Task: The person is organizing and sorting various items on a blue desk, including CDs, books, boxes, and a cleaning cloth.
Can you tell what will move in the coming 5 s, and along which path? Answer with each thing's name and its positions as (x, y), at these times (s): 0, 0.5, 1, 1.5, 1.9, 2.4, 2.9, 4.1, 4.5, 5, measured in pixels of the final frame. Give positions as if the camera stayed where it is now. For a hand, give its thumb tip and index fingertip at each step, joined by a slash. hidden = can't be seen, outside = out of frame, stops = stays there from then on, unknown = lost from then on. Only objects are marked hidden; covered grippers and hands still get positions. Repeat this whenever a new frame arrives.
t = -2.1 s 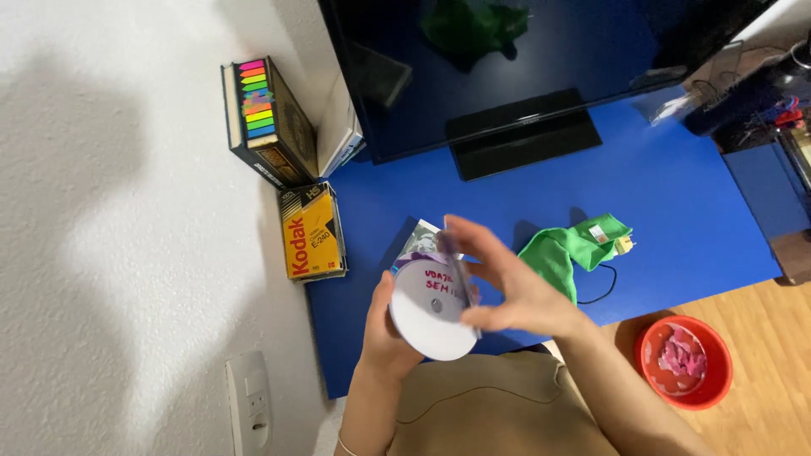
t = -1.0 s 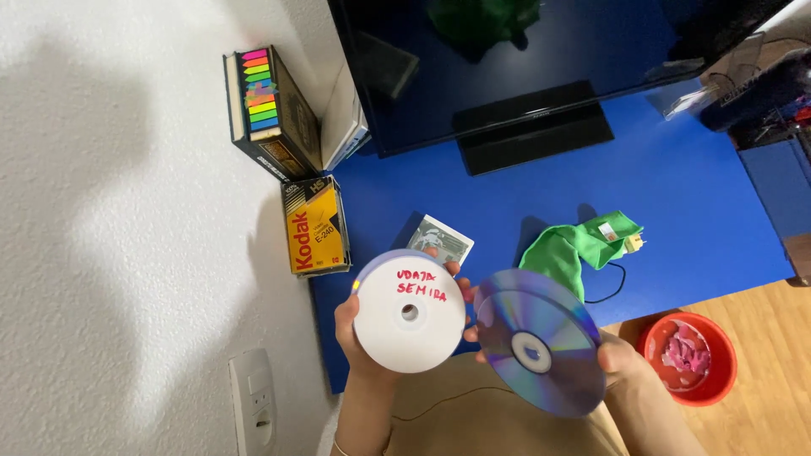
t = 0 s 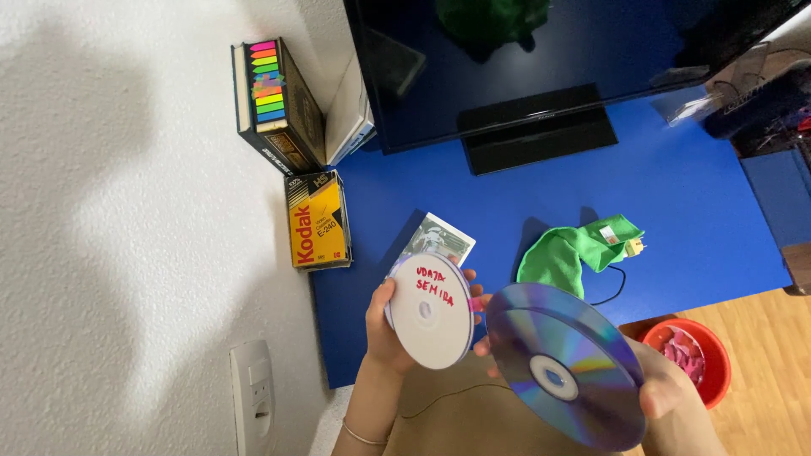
stack of white CDs with red writing: (427, 310) (421, 310) (416, 314) (421, 314) (413, 324) (420, 342) (426, 358) (396, 355) (402, 362) (432, 294)
few CDs with shiny purple undersides: (564, 367) (585, 350) (573, 341) (563, 264) (425, 318) hidden hidden hidden hidden hidden
left hand: (389, 276)/(450, 260) (357, 291)/(417, 265) (360, 294)/(412, 268) (366, 294)/(417, 269) (373, 298)/(422, 276) (373, 321)/(440, 292) (382, 325)/(439, 299) (343, 344)/(400, 293) (375, 352)/(376, 320) (405, 290)/(395, 279)
right hand: (651, 403)/(503, 303) (668, 366)/(516, 288) (639, 356)/(522, 284) (543, 312)/(561, 202) (432, 380)/(410, 274) (423, 394)/(403, 293) (419, 416)/(403, 309) (423, 354)/(415, 329) (419, 348)/(410, 343) (446, 301)/(457, 288)

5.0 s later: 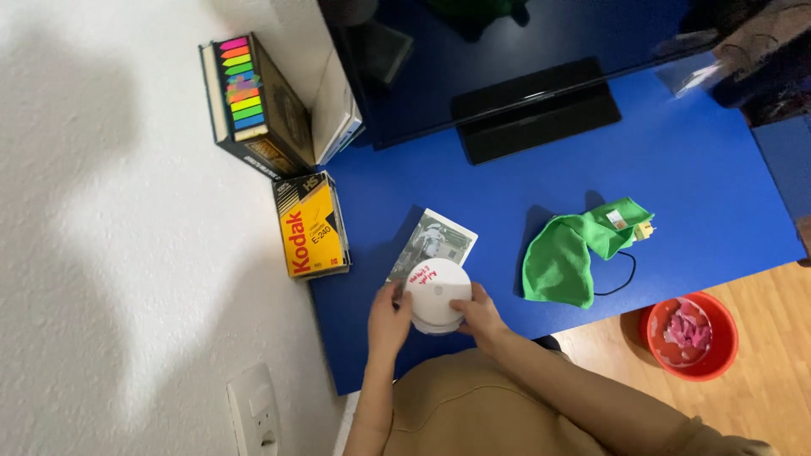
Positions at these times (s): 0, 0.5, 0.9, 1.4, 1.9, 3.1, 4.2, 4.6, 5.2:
stack of white CDs with red writing: (437, 295) (439, 331) (460, 343) (513, 349) (498, 345) (581, 417) (565, 406) (663, 298) (608, 275)
old group photograph: (435, 247) (438, 256) (473, 276) (472, 286) (470, 293) (492, 282) (506, 290) (513, 290) (512, 285)
left hand: (408, 294)/(398, 282) (407, 291)/(392, 268) (421, 278)/(408, 275) (440, 261)/(427, 250) (448, 280)/(424, 273) (430, 280)/(424, 260) (444, 286)/(440, 269) (448, 287)/(449, 267) (450, 280)/(447, 262)
right hand: (452, 302)/(462, 286) (454, 331)/(451, 293) (470, 347)/(458, 311) (528, 364)/(508, 345) (511, 355)/(500, 334) (607, 411)/(565, 375) (588, 410)/(556, 365) (676, 325)/(667, 271) (624, 294)/(624, 262)

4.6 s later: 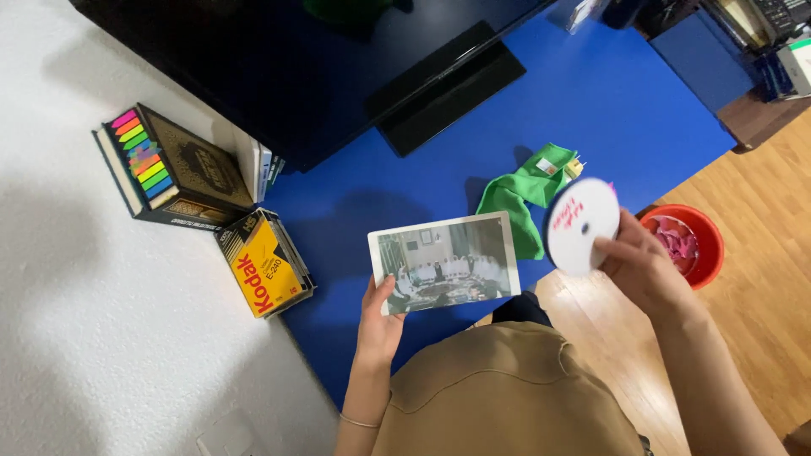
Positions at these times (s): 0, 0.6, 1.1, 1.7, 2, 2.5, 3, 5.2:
stack of white CDs with red writing: (582, 227) (528, 222) (486, 252) (473, 257) (469, 257) (473, 262) (493, 261) (723, 71)
old group photograph: (444, 263) (446, 259) (432, 254) (434, 256) (436, 256) (441, 261) (470, 257) (724, 56)
left hand: (392, 279)/(394, 260) (396, 272)/(394, 256) (393, 263)/(403, 249) (394, 260)/(410, 251) (395, 261)/(412, 254) (402, 264)/(417, 255) (421, 258)/(440, 248) (507, 241)/(506, 235)
right hand: (595, 248)/(581, 200) (543, 235)/(541, 204) (506, 264)/(514, 226) (492, 265)/(502, 226) (491, 263)/(507, 221) (493, 259)/(511, 223) (518, 245)/(550, 218) (770, 54)/(766, 78)

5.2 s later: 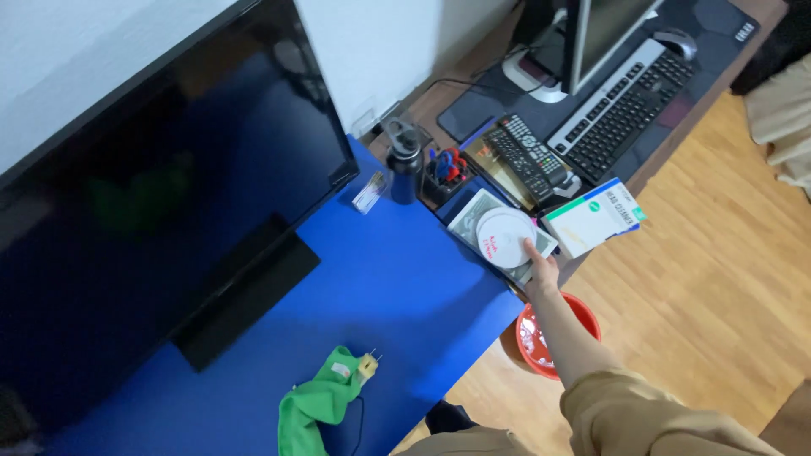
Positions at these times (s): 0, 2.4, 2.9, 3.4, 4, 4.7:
stack of white CDs with red writing: (506, 237) (505, 216) stops
old group photograph: (494, 234) (496, 212) stops
right hand: (525, 237)/(536, 249) (470, 292)/(463, 281) (407, 330)/(401, 318) outside outside outside

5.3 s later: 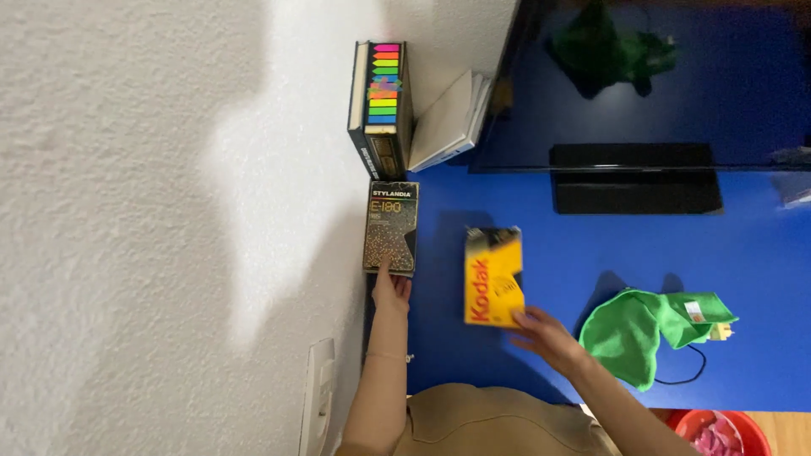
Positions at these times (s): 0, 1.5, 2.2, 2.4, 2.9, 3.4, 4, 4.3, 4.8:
yellow Kodak VHS tape: (493, 276) (530, 309) stops
dark Stylandia E-180 VHS tape: (392, 227) (622, 398) (668, 361) (674, 348) (663, 306) (600, 324) (553, 320) (559, 320) (612, 360)
red and white Sony VHS tape: hidden (391, 225) (391, 225) (391, 225) (387, 223) (394, 225) (397, 224) (409, 238) (476, 267)
left hand: (387, 255)/(392, 269) (492, 319)/(489, 336) (411, 256)/(416, 273) (389, 253)/(389, 273) (384, 240)/(388, 253) (390, 245)/(390, 254) (395, 247)/(393, 256) (405, 262)/(397, 269) (443, 300)/(438, 293)
right hand: (512, 310)/(509, 311) (580, 301)/(568, 275) (627, 304)/(592, 294) (639, 304)/(590, 289) (639, 291)/(591, 284) (616, 295)/(567, 292) (538, 305)/(540, 301) (520, 316)/(546, 297) (552, 293)/(567, 276)

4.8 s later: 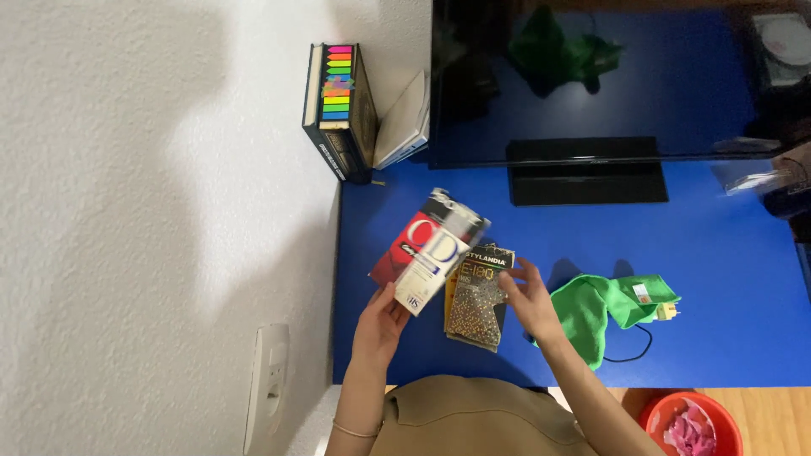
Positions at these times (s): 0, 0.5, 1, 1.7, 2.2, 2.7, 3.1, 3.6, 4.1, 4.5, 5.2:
yellow Kodak VHS tape: (450, 294) (450, 294) (450, 294) (450, 294) (450, 294) (450, 294) (450, 294) (450, 294) (467, 272) (496, 308) (563, 409)
dark Stylandia E-180 VHS tape: (480, 299) (480, 299) (480, 299) (480, 299) (480, 299) (480, 299) (480, 299) (480, 299) (539, 316) (556, 324) outside
red and white Sony VHS tape: (428, 251) (476, 292) (480, 301) (480, 304) (481, 306) (490, 309) (483, 301) (473, 295) (469, 297) (472, 297) (468, 346)
left hand: (396, 281)/(395, 279) (427, 299)/(428, 307) (431, 305)/(438, 317) (450, 341)/(437, 299) (453, 333)/(450, 312) (458, 348)/(462, 325) (465, 330)/(451, 307) (460, 322)/(438, 306) (468, 293)/(445, 296) (476, 298)/(447, 284) (447, 333)/(460, 343)
right hand: (501, 274)/(518, 260) (513, 296)/(524, 257) (518, 304)/(523, 268) (515, 301)/(526, 275) (459, 358)/(480, 319) (469, 312)/(479, 311) (472, 318)/(493, 308) (488, 316)/(504, 302) (466, 287)/(484, 300) (466, 298)/(482, 306) (559, 304)/(544, 297)

